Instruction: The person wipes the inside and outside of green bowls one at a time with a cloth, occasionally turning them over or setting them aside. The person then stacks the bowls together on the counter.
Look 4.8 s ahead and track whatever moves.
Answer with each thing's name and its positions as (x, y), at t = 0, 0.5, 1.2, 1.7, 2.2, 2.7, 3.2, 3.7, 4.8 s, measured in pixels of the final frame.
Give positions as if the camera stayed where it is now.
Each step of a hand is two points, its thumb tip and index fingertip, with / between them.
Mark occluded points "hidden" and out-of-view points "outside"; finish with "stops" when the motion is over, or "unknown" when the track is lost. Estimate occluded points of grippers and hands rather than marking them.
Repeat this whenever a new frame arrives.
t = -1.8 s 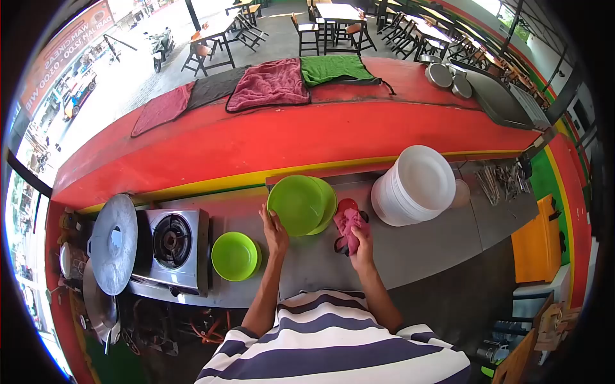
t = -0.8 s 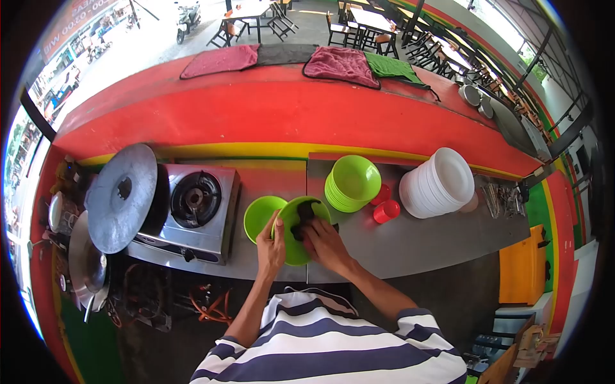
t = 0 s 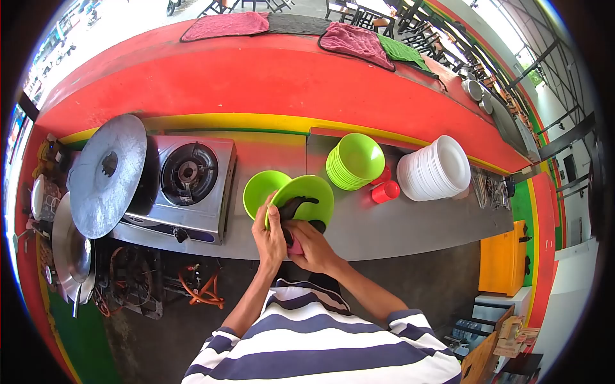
pink cloth with dark backing: (294, 226) (286, 236) (288, 245) (292, 248) (299, 250) (311, 245) (326, 249) (364, 226) (355, 229)
green plastic bowl: (303, 206) (295, 211) (299, 205) (307, 208) (311, 205) (324, 205) (312, 203) (318, 228) (315, 225)
left hand: (274, 206)/(275, 196) (272, 202)/(271, 192) (282, 218)/(273, 189) (293, 219)/(282, 191) (300, 216)/(288, 188) (313, 215)/(304, 188) (281, 193)/(294, 190) (286, 202)/(301, 217) (283, 195)/(300, 208)
right hand: (289, 254)/(283, 227) (280, 277)/(271, 234) (282, 252)/(280, 231) (287, 255)/(288, 227) (296, 252)/(294, 229) (308, 251)/(307, 230) (323, 252)/(321, 231) (344, 232)/(351, 213) (354, 206)/(347, 204)

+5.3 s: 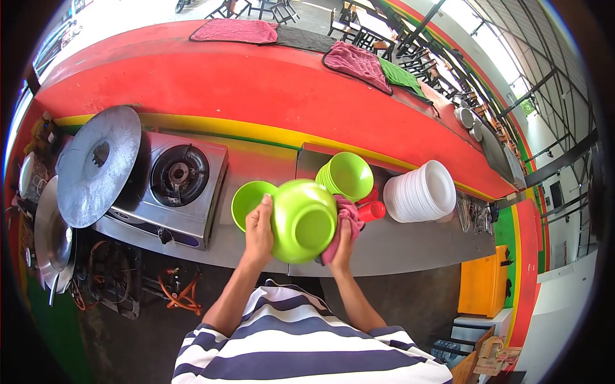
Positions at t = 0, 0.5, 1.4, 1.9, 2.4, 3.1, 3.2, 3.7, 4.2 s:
pink cloth with dark backing: (345, 225) (324, 219) (292, 231) (305, 239) (360, 217) (374, 207) (375, 206) (384, 199) (355, 209)
green plastic bowl: (303, 221) (307, 222) (265, 212) (265, 208) (260, 204) stops
green plastic bowl: (350, 176) (350, 176) (350, 176) (350, 176) (350, 176) (349, 177) (355, 178) (366, 180) (346, 210)
left hand: (264, 196)/(282, 212) (301, 221)/(296, 234) (277, 237)/(267, 235) (279, 233)/(269, 231) (313, 210)/(307, 207) (338, 180)/(329, 165) (344, 179)/(336, 166) (353, 173)/(341, 168) (334, 194)/(328, 192)
right hand: (344, 221)/(339, 210) (323, 208)/(317, 210) (294, 213)/(290, 207) (314, 228)/(310, 227) (364, 219)/(361, 212) (377, 204)/(374, 199) (375, 203)/(371, 198) (380, 196)/(379, 193) (335, 223)/(338, 211)

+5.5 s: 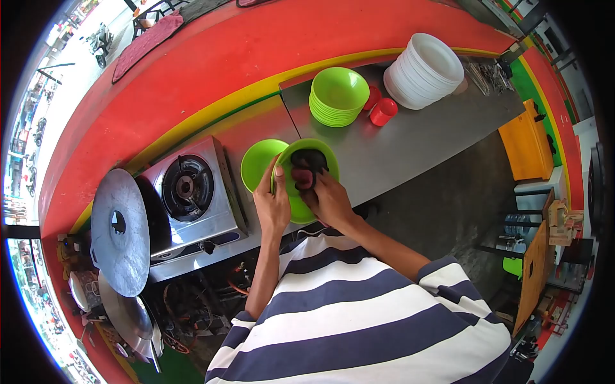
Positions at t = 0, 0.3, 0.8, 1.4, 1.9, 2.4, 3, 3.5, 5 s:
pink cloth with dark backing: (307, 171) (295, 196) (287, 210) (281, 224) (276, 208) (356, 154) (385, 153) (373, 160) (384, 149)
green plastic bowl: (307, 180) (304, 176) (288, 196) (293, 206) (294, 192) (352, 142) (385, 140) (372, 139) (394, 127)
left hand: (279, 165)/(275, 158) (274, 164)/(274, 160) (253, 187)/(256, 182) (253, 200)/(265, 193) (250, 189)/(263, 181) (308, 141)/(316, 137) (355, 133)/(355, 136) (357, 149)/(340, 133) (385, 125)/(373, 118)
right hand: (306, 192)/(303, 172) (295, 222)/(286, 208) (297, 244)/(281, 221) (278, 248)/(272, 222) (276, 229)/(275, 207) (367, 191)/(362, 169) (399, 176)/(392, 165) (385, 181)/(379, 168) (391, 177)/(384, 161)

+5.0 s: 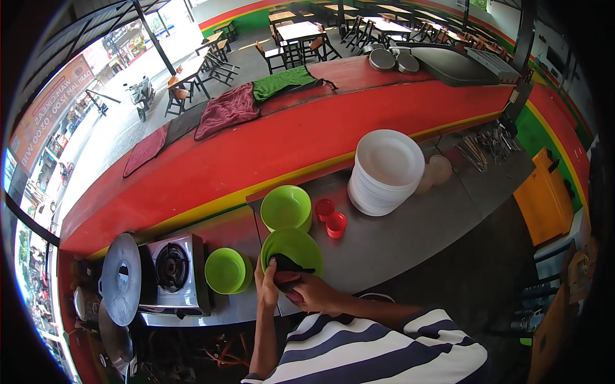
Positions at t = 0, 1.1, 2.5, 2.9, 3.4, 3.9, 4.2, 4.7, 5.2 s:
pink cloth with dark backing: (287, 276) (291, 279) (324, 250) (316, 267) (324, 257) (335, 270) (320, 264) (328, 248) (300, 254)
green plastic bowl: (291, 259) (290, 263) (304, 275) (295, 261) (309, 280) (297, 269) (303, 289) (298, 271) (300, 282)
left hand: (273, 260)/(274, 250) (263, 259)/(274, 250) (278, 262)/(291, 270) (265, 263)/(285, 257) (286, 271)/(287, 287) (264, 270)/(271, 261) (285, 270)/(290, 283) (260, 266)/(278, 269) (287, 270)/(292, 276)
right hand: (292, 300)/(283, 287) (292, 307)/(292, 292) (326, 255)/(320, 265) (306, 292)/(307, 268) (314, 240)/(310, 250) (328, 245)/(319, 246) (313, 260)/(307, 259) (332, 255)/(327, 260) (299, 273)/(291, 253)

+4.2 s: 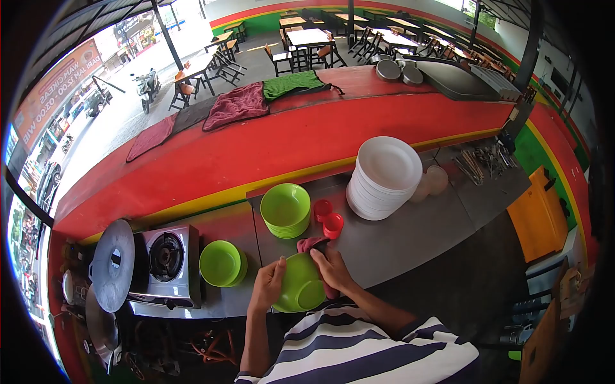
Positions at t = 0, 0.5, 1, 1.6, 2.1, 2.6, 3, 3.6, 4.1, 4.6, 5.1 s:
pink cloth with dark backing: (318, 257) (327, 242) (299, 245) (262, 274) (237, 262) (242, 269) (267, 262) (302, 238) (316, 221) (308, 229) (250, 232)
green plastic bowl: (299, 282) (295, 263) (296, 274) (243, 292) (215, 271) (220, 265) stops
green plastic bowl: (285, 205) (285, 205) (285, 205) (285, 205) (285, 205) (285, 205) (285, 205) (285, 205) (279, 206) (257, 199) (230, 250)
left hand: (283, 260)/(287, 274) (260, 254)/(277, 258) (286, 260)/(290, 267) (205, 284)/(206, 279) (194, 275)/(192, 266) (202, 267)/(197, 259) (205, 262)/(195, 255) (278, 215)/(264, 206) (262, 210)/(253, 203) (242, 201)/(239, 191) (213, 241)/(218, 229)
right hand: (312, 252)/(306, 252) (331, 249)/(324, 254) (297, 264)/(291, 244) (258, 270)/(258, 269) (230, 260)/(235, 258) (237, 263)/(240, 262) (271, 254)/(275, 254) (304, 225)/(308, 223) (320, 227)/(319, 208) (312, 221)/(319, 215) (250, 258)/(249, 248)

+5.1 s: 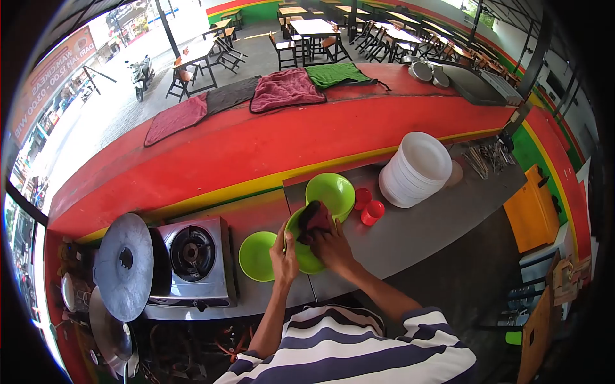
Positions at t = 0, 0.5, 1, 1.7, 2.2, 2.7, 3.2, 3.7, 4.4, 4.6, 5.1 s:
pink cloth with dark backing: (314, 221) (295, 262) (292, 293) (293, 274) (285, 274) (284, 284) (271, 290) (270, 297) (271, 307) (282, 294) (282, 288)
green plastic bowl: (309, 240) (300, 260) (297, 265) (274, 265) (273, 267) (266, 272) (250, 279) (244, 283) (240, 286) (250, 284) (256, 302)
left hand: (289, 232)/(287, 219) (279, 256)/(282, 243) (277, 264)/(283, 251) (258, 270)/(257, 254) (243, 263)/(246, 247) (246, 277)/(244, 245) (228, 283)/(233, 260) (224, 288)/(227, 267) (202, 279)/(232, 272) (217, 280)/(234, 272) (228, 287)/(245, 294)
right hand: (316, 247)/(314, 237) (295, 257)/(294, 247) (287, 267)/(285, 264) (293, 303)/(291, 283) (303, 295)/(289, 285) (300, 302)/(287, 291) (287, 300)/(275, 293) (285, 301)/(268, 294) (276, 312)/(264, 301) (275, 283)/(275, 274) (271, 279)/(273, 277)

